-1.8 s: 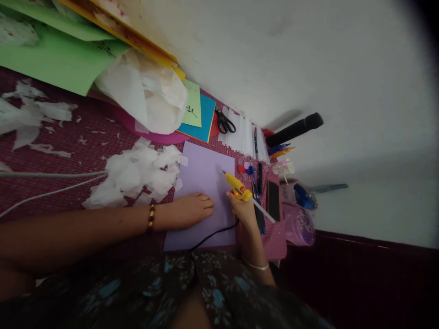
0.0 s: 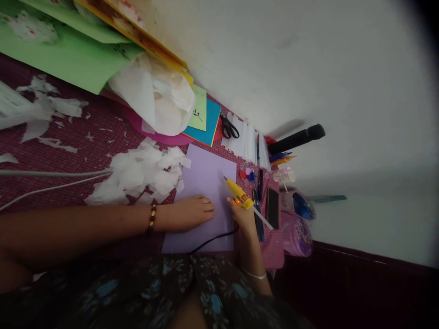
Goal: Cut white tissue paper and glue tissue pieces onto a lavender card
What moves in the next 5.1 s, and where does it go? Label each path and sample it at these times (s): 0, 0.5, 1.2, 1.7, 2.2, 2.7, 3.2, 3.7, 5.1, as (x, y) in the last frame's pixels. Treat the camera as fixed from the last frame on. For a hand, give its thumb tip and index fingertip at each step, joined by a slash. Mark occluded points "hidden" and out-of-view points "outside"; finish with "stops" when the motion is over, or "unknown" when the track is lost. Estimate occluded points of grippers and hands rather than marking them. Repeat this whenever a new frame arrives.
yellow hot glue gun: (238, 193) (241, 193) (240, 193) (241, 194) (242, 195) (244, 193) (244, 185) stops
right hand: (228, 197)/(233, 203) (229, 198)/(235, 204) (229, 197)/(233, 201) (230, 198)/(236, 204) (231, 198)/(235, 202) (233, 198)/(237, 201) (236, 193)/(234, 187) (235, 192)/(236, 186) (237, 189)/(236, 183)

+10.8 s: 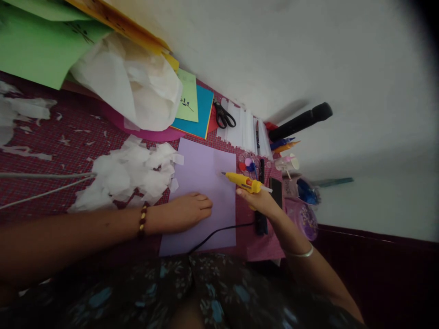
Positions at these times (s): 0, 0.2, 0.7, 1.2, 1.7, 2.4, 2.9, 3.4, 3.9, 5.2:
yellow hot glue gun: (244, 183) (246, 183) (244, 180) (254, 200) (233, 205) (163, 180) (11, 189) outside stops
small white tissue piece: hidden hidden hidden (210, 222) (198, 241) hidden hidden hidden (207, 180) (219, 194)
left hand: (204, 217)/(205, 219) (204, 217)/(205, 219) (204, 217)/(205, 219) (213, 223)/(209, 224) (209, 229)/(205, 232) (158, 272)/(157, 255) unknown
right hand: (235, 190)/(234, 186) (235, 188)/(236, 184) (237, 189)/(234, 183) (255, 207)/(244, 206) (248, 219)/(228, 215) (217, 256)/(207, 234) (214, 241)/(210, 230) (214, 234)/(210, 231) (212, 190)/(210, 187) (220, 195)/(216, 197)

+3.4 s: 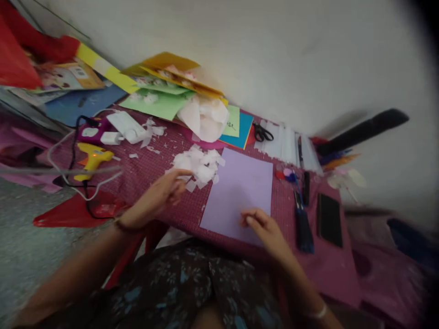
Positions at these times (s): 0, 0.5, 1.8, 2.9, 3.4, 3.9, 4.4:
small white tissue piece: hidden (242, 174) (252, 187) hidden (250, 211) (238, 185) (237, 180)
right hand: (245, 217)/(242, 217) (246, 182)/(245, 182) (252, 186)/(249, 192) (280, 183)/(251, 183) (248, 198)/(241, 190) (253, 183)/(234, 187) (243, 202)/(236, 203)

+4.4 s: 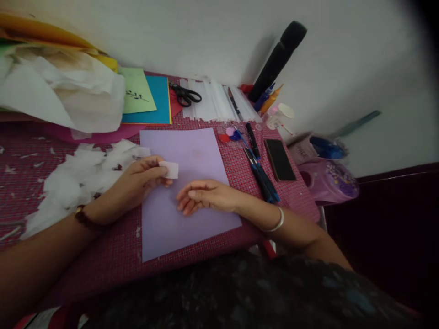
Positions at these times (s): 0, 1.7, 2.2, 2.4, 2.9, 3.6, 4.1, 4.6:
small white tissue piece: (169, 170) (180, 192) (181, 189) stops
thin wooden stick tool: hidden hidden hidden hidden hidden (252, 163) (268, 169) (239, 167)
left hand: (170, 171)/(165, 172) (178, 190)/(175, 193) (180, 190)/(175, 192) (182, 188)/(174, 192) (178, 186)/(174, 191) (177, 185)/(175, 191) stops
right hand: (185, 196)/(179, 202) (267, 115)/(260, 117) (231, 200)/(224, 196) (267, 183)/(262, 179) (264, 181)/(261, 180) (260, 175)/(262, 178) (275, 192)/(263, 182) (250, 182)/(240, 184)

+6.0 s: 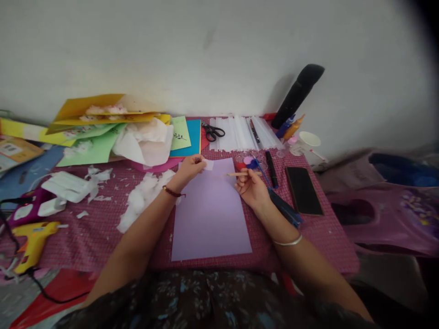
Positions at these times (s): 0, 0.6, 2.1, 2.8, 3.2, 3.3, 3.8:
small white tissue piece: (209, 164) (209, 159) (211, 165) (216, 169) (218, 174) stops
thin wooden stick tool: (238, 174) (245, 169) (240, 168) (239, 156) (234, 158) stops
left hand: (206, 164)/(204, 165) (205, 161)/(207, 163) (206, 165)/(208, 168) (213, 169)/(213, 174) (215, 173)/(215, 178) stops
right hand: (247, 165)/(244, 170) (249, 163)/(242, 164) (239, 166)/(238, 165) (236, 151)/(233, 157) (231, 152)/(229, 160) (230, 153)/(228, 160) (228, 154)/(227, 161)

